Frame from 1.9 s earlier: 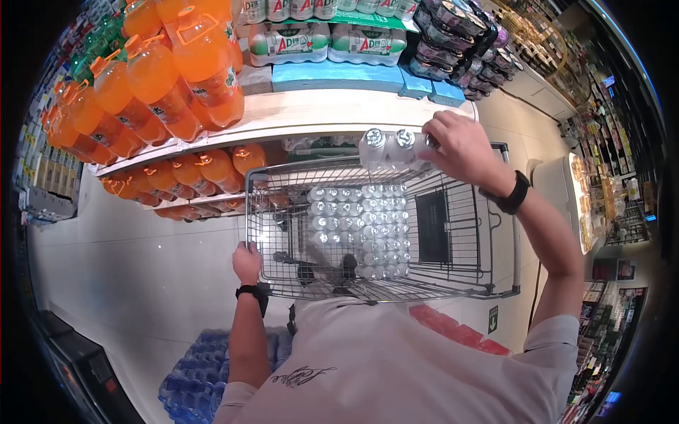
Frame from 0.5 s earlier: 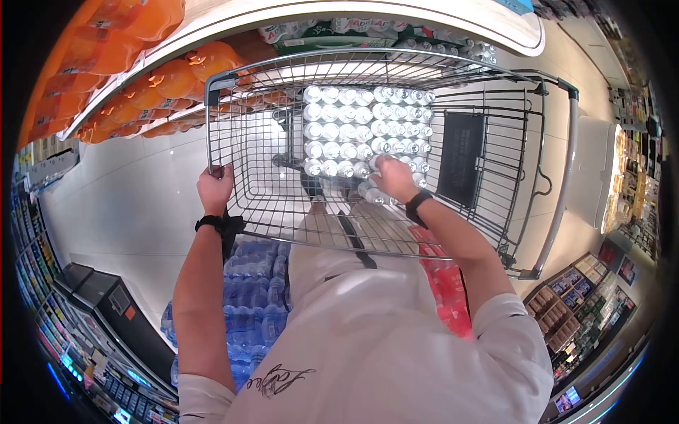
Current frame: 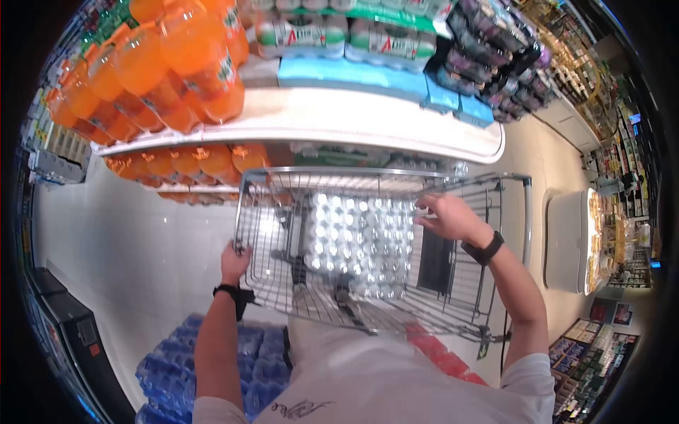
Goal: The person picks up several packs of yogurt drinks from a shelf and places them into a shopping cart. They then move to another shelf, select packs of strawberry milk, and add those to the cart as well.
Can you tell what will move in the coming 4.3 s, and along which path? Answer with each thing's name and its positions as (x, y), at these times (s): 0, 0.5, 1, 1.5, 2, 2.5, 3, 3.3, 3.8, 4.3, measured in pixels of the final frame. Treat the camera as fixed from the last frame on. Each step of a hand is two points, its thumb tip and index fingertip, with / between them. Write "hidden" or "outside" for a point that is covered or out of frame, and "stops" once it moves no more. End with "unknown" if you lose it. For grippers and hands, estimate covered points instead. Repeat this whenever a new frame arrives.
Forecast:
metal shopping cart: (377, 249) (361, 239) (352, 240) (356, 243) (351, 242) (353, 244) (360, 246) (365, 250) (380, 246) (374, 235)
four-pack of white AD yogurt drinks: hidden outside outside (272, 50) (318, 281) (332, 283) stops
left hand: (249, 247)/(238, 245) (250, 250)/(245, 243) (249, 249)/(245, 243) (248, 249)/(245, 244) (250, 248)/(245, 243) (248, 246)/(245, 242) (249, 246)/(247, 242) (250, 248)/(249, 245) (249, 238)/(239, 227) (252, 228)/(245, 223)
right hand: (417, 220)/(422, 209) outside outside (293, 35)/(295, 20) (322, 287)/(323, 281) (332, 287)/(332, 283) (338, 281)/(345, 275) (334, 257)/(357, 247) (304, 338)/(326, 333) outside

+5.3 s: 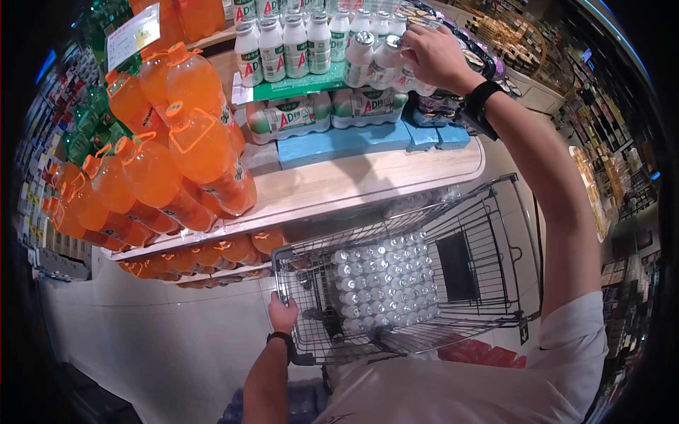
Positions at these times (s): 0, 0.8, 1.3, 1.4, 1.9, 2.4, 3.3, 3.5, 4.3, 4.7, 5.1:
metal shopping cart: (401, 278) (395, 287) (395, 287) (393, 287) (384, 281) (379, 279) (396, 274) (392, 276) (389, 281) stops
four-pack of white AD yogurt drinks: (387, 64) (374, 333) (380, 332) (378, 327) (328, 281) (333, 279) (330, 274) stops
four-pack of white AD yogurt drinks: (283, 50) (283, 50) (283, 50) (283, 50) (283, 50) (283, 50) (283, 50) (283, 50) (283, 51) (317, 114) (322, 300)
right hand: (407, 55)/(410, 48) (384, 336)/(384, 332) (389, 336)/(387, 331) (386, 331)/(385, 325) (329, 280)/(336, 280) (328, 281)/(337, 277) (329, 181)/(337, 181) (335, 50)/(337, 33) (285, 39)/(293, 33) (319, 104)/(329, 90) (323, 299)/(332, 300)

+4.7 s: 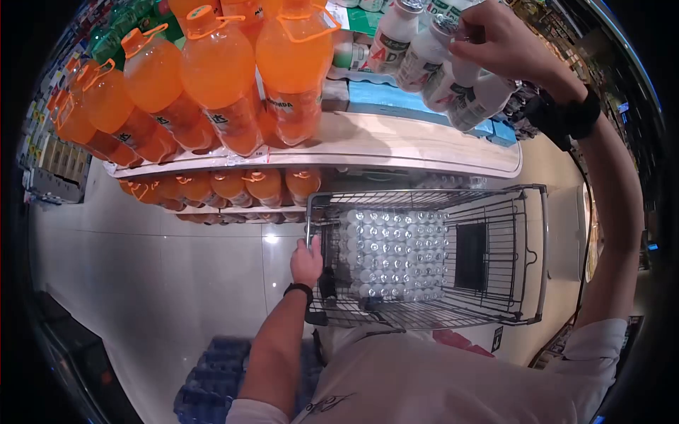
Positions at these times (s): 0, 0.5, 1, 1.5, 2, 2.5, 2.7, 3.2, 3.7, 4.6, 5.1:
metal shopping cart: (419, 255) (421, 256) (419, 247) (420, 245) (428, 243) (422, 247) (417, 251) (420, 248) (423, 253) (423, 253) (418, 247)
four-pack of white AD yogurt drinks: (440, 66) (350, 257) (342, 231) stops
four-pack of white AD yogurt drinks: (469, 14) (469, 14) (469, 14) (469, 14) (469, 14) (469, 14) (460, 15) (463, 19) (485, 32) (329, 247) (324, 236)
right hand: (459, 57)/(469, 50) (356, 256)/(364, 259) (342, 236)/(347, 238) (332, 257)/(332, 247) (333, 259)/(335, 257) (488, 14)/outside (484, 20)/(481, 0) (485, 27)/(489, 20) (501, 36)/(505, 35) (333, 250)/(341, 254) (322, 235)/(327, 239)

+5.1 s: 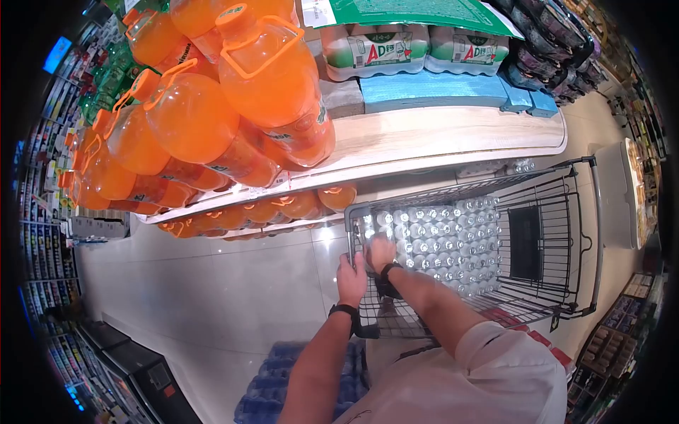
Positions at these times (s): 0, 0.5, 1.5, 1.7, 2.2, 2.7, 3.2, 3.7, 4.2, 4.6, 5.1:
four-pack of white AD yogurt drinks: (350, 2) (350, 2) outside outside (497, 119) (402, 283) (385, 295) (384, 294) (388, 291) stops
left hand: (359, 253)/(352, 259) (360, 253)/(352, 259) (373, 259)/(352, 259) (374, 261)/(351, 259) (357, 253)/(351, 259) stops
right hand: (366, 244)/(372, 246) (364, 249)/(378, 244) outside outside (523, 104)/(544, 103) (413, 301)/(415, 296) (395, 303)/(395, 300) (394, 301)/(393, 297) (402, 297)/(401, 294) (395, 290)/(395, 287) (399, 295)/(399, 293)

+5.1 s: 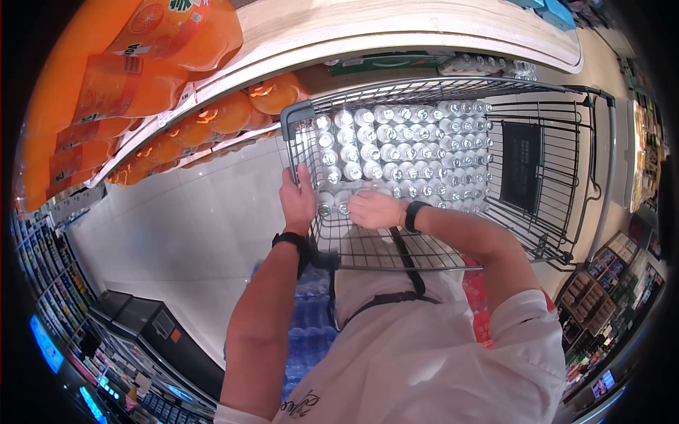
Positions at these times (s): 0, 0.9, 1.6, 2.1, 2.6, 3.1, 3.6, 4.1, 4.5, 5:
metal shopping cart: (446, 170) (448, 170) (444, 174) (451, 179) (457, 175) (491, 185) (493, 180) (490, 175) (489, 175) (488, 168)
four-pack of white AD yogurt drinks: (349, 204) (347, 200) (351, 192) (358, 190) stops
left hand: (301, 164)/(302, 176) (304, 164)/(303, 173) (306, 164)/(302, 175) (305, 164)/(300, 174) (305, 165)/(300, 170) (323, 210)/(290, 201) (343, 234)/(301, 235) (351, 227)/(325, 230) (362, 217)/(341, 218) (374, 195)/(356, 190)
right hand: (361, 217)/(362, 214) (362, 199)/(361, 198) (360, 203)/(359, 197) (437, 203)/(443, 200) (492, 241)/(496, 240) (531, 252)/(534, 245) (533, 242)/(534, 243) (533, 226)/(532, 228) (535, 222)/(534, 227) (506, 218)/(507, 223)

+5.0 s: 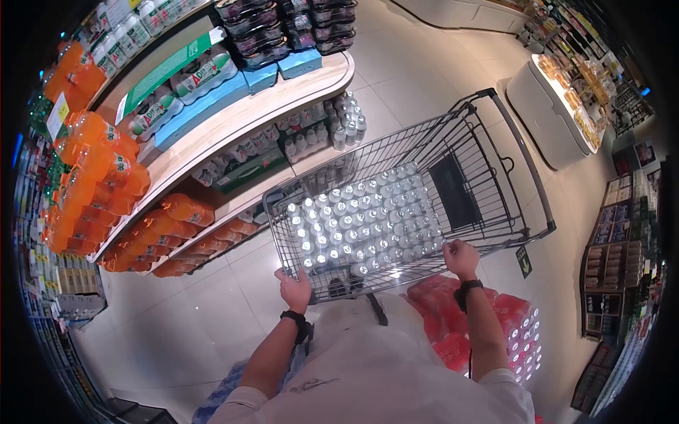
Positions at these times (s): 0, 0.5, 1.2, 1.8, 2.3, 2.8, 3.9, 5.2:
metal shopping cart: (398, 207) (434, 189) (475, 158) (477, 138) (481, 119) (470, 100) (428, 62) (429, 51)
four-pack of white AD yogurt drinks: (328, 272) (328, 272) (328, 272) (328, 272) (328, 272) (328, 272) (328, 272) (405, 97)
left hand: (301, 271)/(284, 270) (341, 250)/(326, 247) (397, 222)/(382, 220) (427, 202)/(415, 202) (440, 184)/(427, 186) (437, 153)/(428, 161) (403, 101)/(393, 102) (406, 100)/(402, 99)
right hand: (445, 245)/(452, 249) (478, 220)/(481, 225) (508, 187)/(508, 191) (513, 165)/(514, 168) (515, 137)/(518, 141) (504, 111)/(508, 115) (458, 67)/(465, 73) (457, 55)/(462, 57)

